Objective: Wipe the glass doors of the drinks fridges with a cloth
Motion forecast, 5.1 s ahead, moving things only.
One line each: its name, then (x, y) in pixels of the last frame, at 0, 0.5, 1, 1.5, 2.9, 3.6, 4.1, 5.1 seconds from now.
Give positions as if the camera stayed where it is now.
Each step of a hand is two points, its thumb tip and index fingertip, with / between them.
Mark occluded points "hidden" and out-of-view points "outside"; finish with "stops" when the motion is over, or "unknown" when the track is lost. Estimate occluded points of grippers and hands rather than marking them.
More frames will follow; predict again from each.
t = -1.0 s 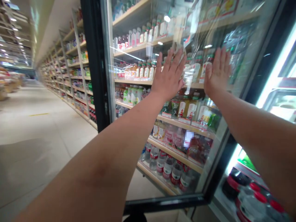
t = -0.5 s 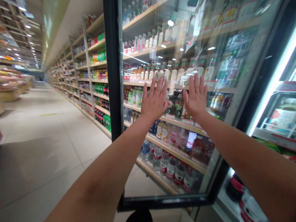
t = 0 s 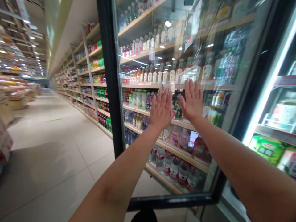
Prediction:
whitish patterned cloth: (165, 104) (175, 104) (169, 106) (164, 107) (176, 96) (175, 83) (178, 81) (177, 95)
left hand: (172, 110)/(170, 92) (169, 108)/(173, 90) (155, 99)/(154, 81) (150, 98)/(154, 82) (156, 97)/(153, 80) (154, 98)/(153, 80) (154, 98)/(152, 81) unknown
right hand: (181, 97)/(186, 83) (180, 102)/(179, 90) (164, 119)/(164, 104) (165, 115)/(158, 104) (174, 110)/(173, 96) (176, 94)/(173, 82) (179, 89)/(178, 76) (177, 104)/(174, 91)

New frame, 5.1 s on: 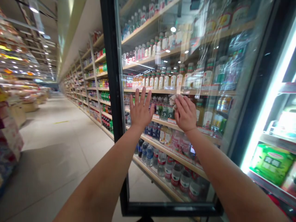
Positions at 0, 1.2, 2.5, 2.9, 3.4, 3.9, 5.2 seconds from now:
whitish patterned cloth: (176, 102) (181, 105) (173, 116) (173, 117) (181, 115) (171, 125) (182, 105)
right hand: (177, 111)/(174, 99) (181, 113)/(180, 100) (176, 121)/(171, 112) (176, 123)/(171, 113) (181, 124)/(181, 113) (175, 131)/(167, 124) (181, 115)/(180, 103)

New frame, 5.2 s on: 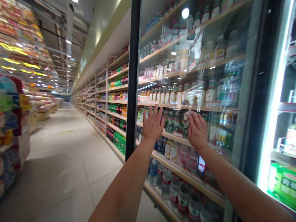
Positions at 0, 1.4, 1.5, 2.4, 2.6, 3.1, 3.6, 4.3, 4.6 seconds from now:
whitish patterned cloth: (190, 119) (176, 127) (176, 125) (178, 121) (178, 121) (183, 117) (179, 124) (185, 124) (188, 124)
right hand: (189, 128)/(188, 117) (180, 134)/(171, 128) (182, 131)/(174, 124) (181, 127)/(175, 118) (181, 129)/(176, 118) (185, 126)/(181, 115) (184, 130)/(178, 121) (186, 133)/(181, 124) (189, 134)/(184, 124)

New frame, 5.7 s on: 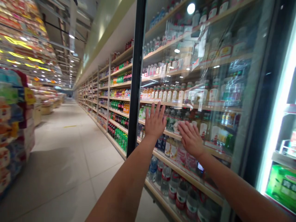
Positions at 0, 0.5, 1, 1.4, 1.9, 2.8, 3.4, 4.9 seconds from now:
whitish patterned cloth: (180, 128) (183, 121) (191, 117) (188, 120) (183, 123) (175, 128) (185, 123) (173, 120)
right hand: (184, 134)/(179, 124) (184, 130)/(180, 119) (190, 126)/(189, 114) (187, 129)/(186, 118) (184, 130)/(182, 118) (179, 135)/(174, 125) (185, 132)/(184, 121) (175, 127)/(170, 116)

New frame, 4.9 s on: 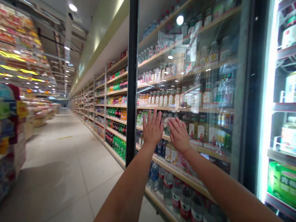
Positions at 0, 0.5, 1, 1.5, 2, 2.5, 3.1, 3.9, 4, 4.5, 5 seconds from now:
whitish patterned cloth: (171, 125) (169, 127) (173, 128) (192, 150) (203, 158) (154, 138) (165, 145) (175, 145) (175, 143) (174, 134) (174, 134)
left hand: (161, 123)/(161, 112) (165, 124)/(165, 114) (165, 129)/(173, 125) (185, 147)/(189, 142) (191, 156)/(196, 145) (152, 130)/(155, 128) (171, 145)/(173, 134) (181, 150)/(185, 140) (180, 147)/(185, 138) (182, 139)/(182, 125) (181, 139)/(180, 125)
right hand: (173, 132)/(167, 121) (176, 134)/(175, 122) (192, 137)/(194, 127) stops

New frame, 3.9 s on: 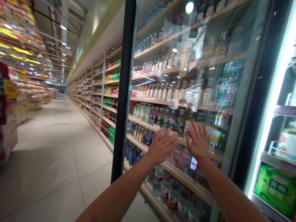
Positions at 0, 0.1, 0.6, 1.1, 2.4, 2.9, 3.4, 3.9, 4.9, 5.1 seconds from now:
whitish patterned cloth: (167, 141) (167, 139) (167, 130) (167, 129) (177, 142) (162, 144) (179, 134) (174, 122) (162, 117) (157, 142)
left hand: (173, 146)/(178, 137) (173, 144)/(179, 135) (175, 135)/(177, 121) (174, 135)/(175, 120) (180, 147)/(186, 138) (160, 142)/(173, 132) (148, 131)/(149, 119) stops

